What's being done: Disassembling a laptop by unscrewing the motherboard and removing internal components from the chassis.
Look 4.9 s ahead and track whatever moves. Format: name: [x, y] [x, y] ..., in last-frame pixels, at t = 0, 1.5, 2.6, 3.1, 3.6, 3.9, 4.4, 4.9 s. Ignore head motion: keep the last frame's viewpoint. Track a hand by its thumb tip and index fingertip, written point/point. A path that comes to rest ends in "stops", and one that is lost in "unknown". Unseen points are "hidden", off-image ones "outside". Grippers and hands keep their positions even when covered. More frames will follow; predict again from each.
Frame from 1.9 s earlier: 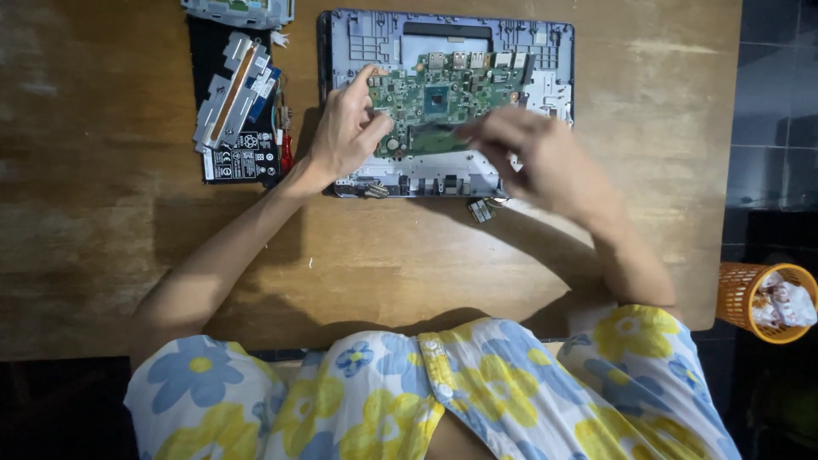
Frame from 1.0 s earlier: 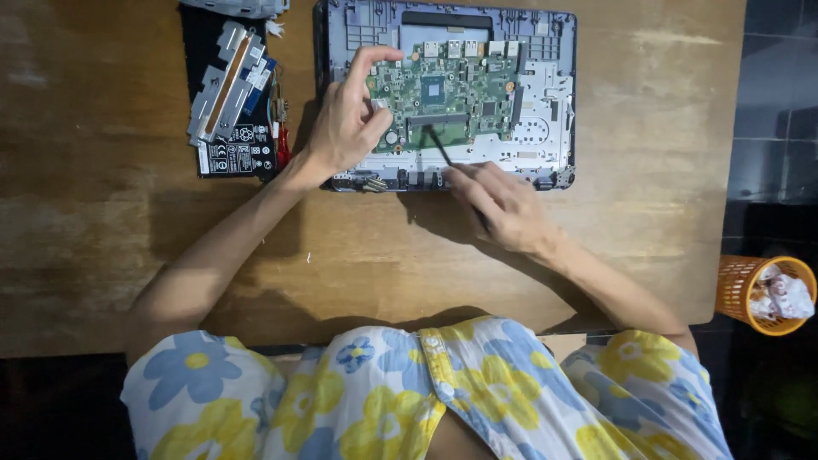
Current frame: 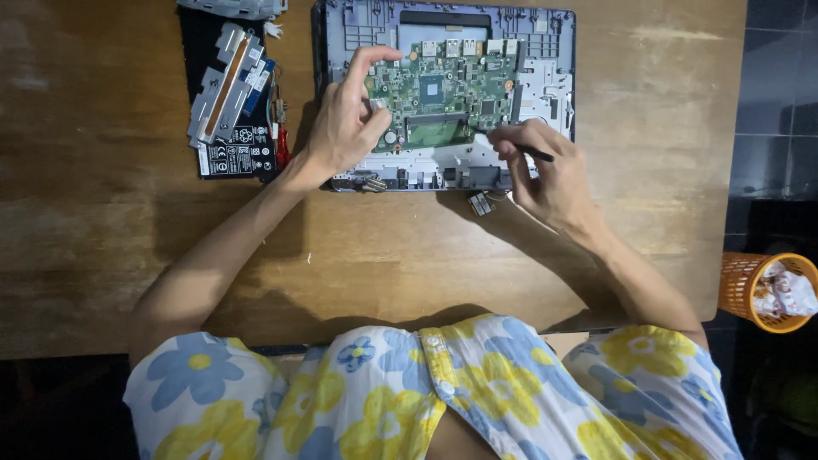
thin black brush: [514, 146] [523, 123] [538, 125] [548, 121] [559, 107] [557, 107] [563, 101] [563, 98]
right hand: [508, 144]/[495, 141] [518, 116]/[506, 120] [538, 118]/[525, 125] [551, 115]/[536, 122] [563, 100]/[548, 103] [556, 102]/[546, 102] [560, 97]/[550, 90] [559, 95]/[550, 94]

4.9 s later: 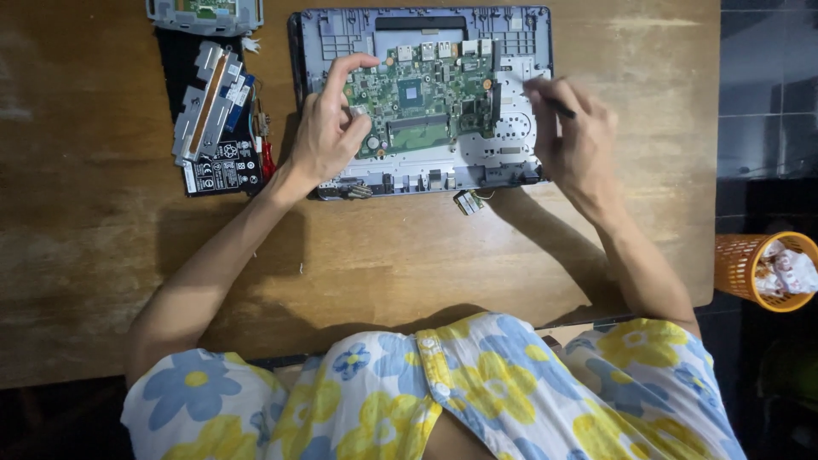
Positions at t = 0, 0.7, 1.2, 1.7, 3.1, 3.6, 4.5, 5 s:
thin black brush: [539, 95] [541, 85] [534, 71] [527, 66] [483, 69] [482, 62] [521, 53] [501, 73]
right hand: [535, 92]/[527, 92] [541, 74]/[524, 85] [528, 63]/[509, 66] [525, 57]/[511, 62] [473, 63]/[463, 69] [477, 51]/[465, 60] [514, 41]/[515, 46] [498, 75]/[485, 82]

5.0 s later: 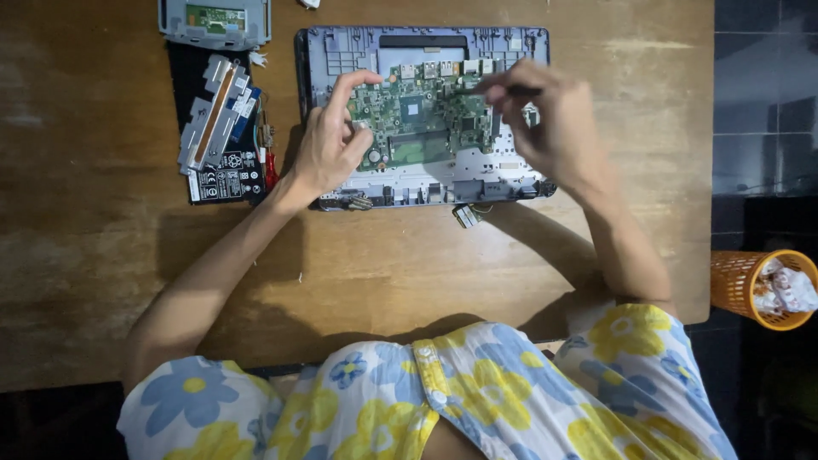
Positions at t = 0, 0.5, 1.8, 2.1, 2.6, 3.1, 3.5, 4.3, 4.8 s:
thin black brush: [501, 91] [472, 145] [447, 94] [435, 103] [420, 111] [403, 116] [393, 121] [434, 104] [456, 104]
right hand: [498, 92]/[485, 99] [462, 152]/[452, 164] [436, 91]/[427, 104] [428, 102]/[424, 109] [411, 111]/[405, 116] [398, 116]/[394, 123] [391, 128]/[379, 123] [429, 101]/[418, 112] [454, 99]/[446, 105]

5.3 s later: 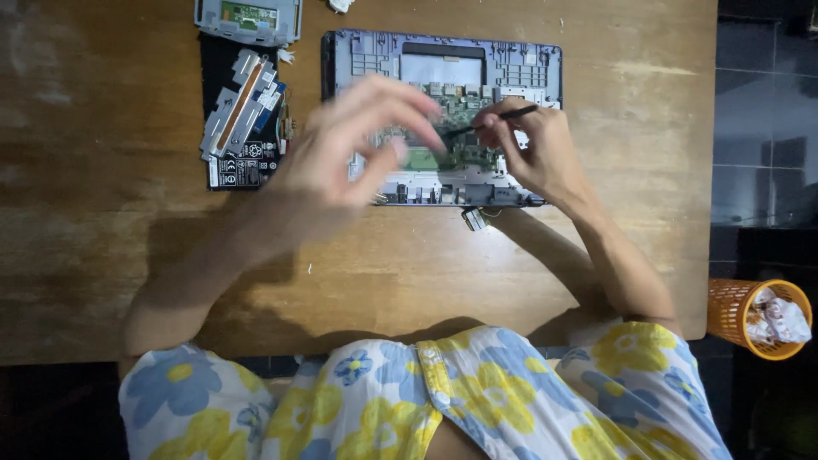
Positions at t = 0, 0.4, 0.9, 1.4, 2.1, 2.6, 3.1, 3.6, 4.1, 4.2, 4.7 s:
thin black brush: [488, 123] [487, 116] [483, 128] [498, 114] [508, 97] [462, 103] [438, 140] [465, 122] [440, 143] stops
left hand: [399, 149]/[427, 153] [392, 212]/[490, 233] [385, 159]/[397, 143] [406, 232]/[408, 158] [413, 229]/[409, 157] [411, 231]/[408, 158] [412, 232]/[406, 176] stops
right hand: [487, 116]/[476, 123] [485, 110]/[470, 124] [475, 127]/[467, 138] [493, 106]/[483, 117] [508, 88]/[505, 100] [459, 100]/[450, 108] [430, 143]/[432, 150] [456, 133]/[460, 137] [431, 145]/[429, 155] stops

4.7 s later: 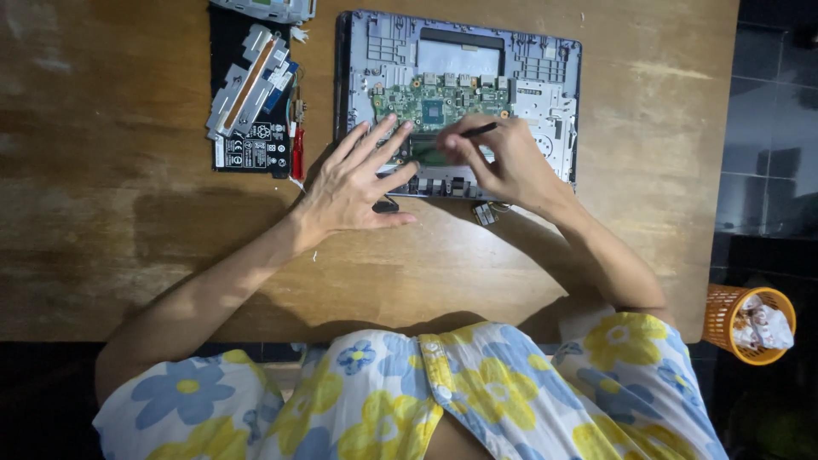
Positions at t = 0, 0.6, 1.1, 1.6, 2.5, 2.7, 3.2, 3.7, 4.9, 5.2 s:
thin black brush: [458, 141] [482, 129] [473, 137] [475, 128] [454, 142] [455, 158] [496, 146] [532, 138] [562, 146] [563, 149]
left hand: [418, 223]/[414, 169] [419, 220]/[415, 168] [418, 221]/[414, 168] [419, 219]/[415, 167] [420, 220]/[398, 167] [420, 221]/[397, 168] [420, 220]/[397, 167] [422, 221]/[398, 167] [253, 108]/[211, 93] [241, 110]/[199, 97]
right hand: [446, 142]/[441, 150] [474, 131]/[478, 135] [461, 141]/[471, 156] [465, 135]/[471, 144] [447, 146]/[445, 155] [444, 159]/[446, 170] [495, 146]/[486, 154] [529, 136]/[515, 143] [563, 140]/[541, 138] [563, 141]/[538, 145]

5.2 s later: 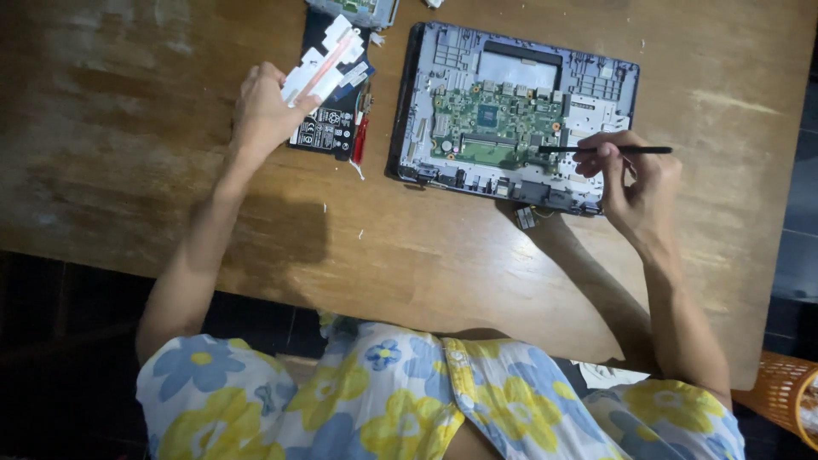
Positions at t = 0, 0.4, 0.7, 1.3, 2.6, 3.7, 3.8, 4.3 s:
thin black brush: [605, 149] [614, 137] [516, 152] [516, 159] [565, 152] [599, 102] [611, 104] [610, 107]
metal heatsink plate with copper pipe: [322, 66] [329, 48] [486, 87] [505, 91] [505, 97] [506, 97] [511, 99] [500, 132]
left hand: [316, 100]/[283, 86] [311, 69]/[305, 49] [454, 127]/[463, 85] [466, 136]/[475, 95] [471, 133]/[484, 96] [473, 135]/[486, 100] [474, 133]/[485, 98] [471, 134]/[487, 132]
right hand: [605, 140]/[581, 146] [611, 130]/[594, 126] [511, 156]/[497, 143] [497, 158]/[483, 150] [551, 148]/[542, 134] [600, 104]/[584, 88] [606, 102]/[594, 90] [610, 116]/[594, 99]

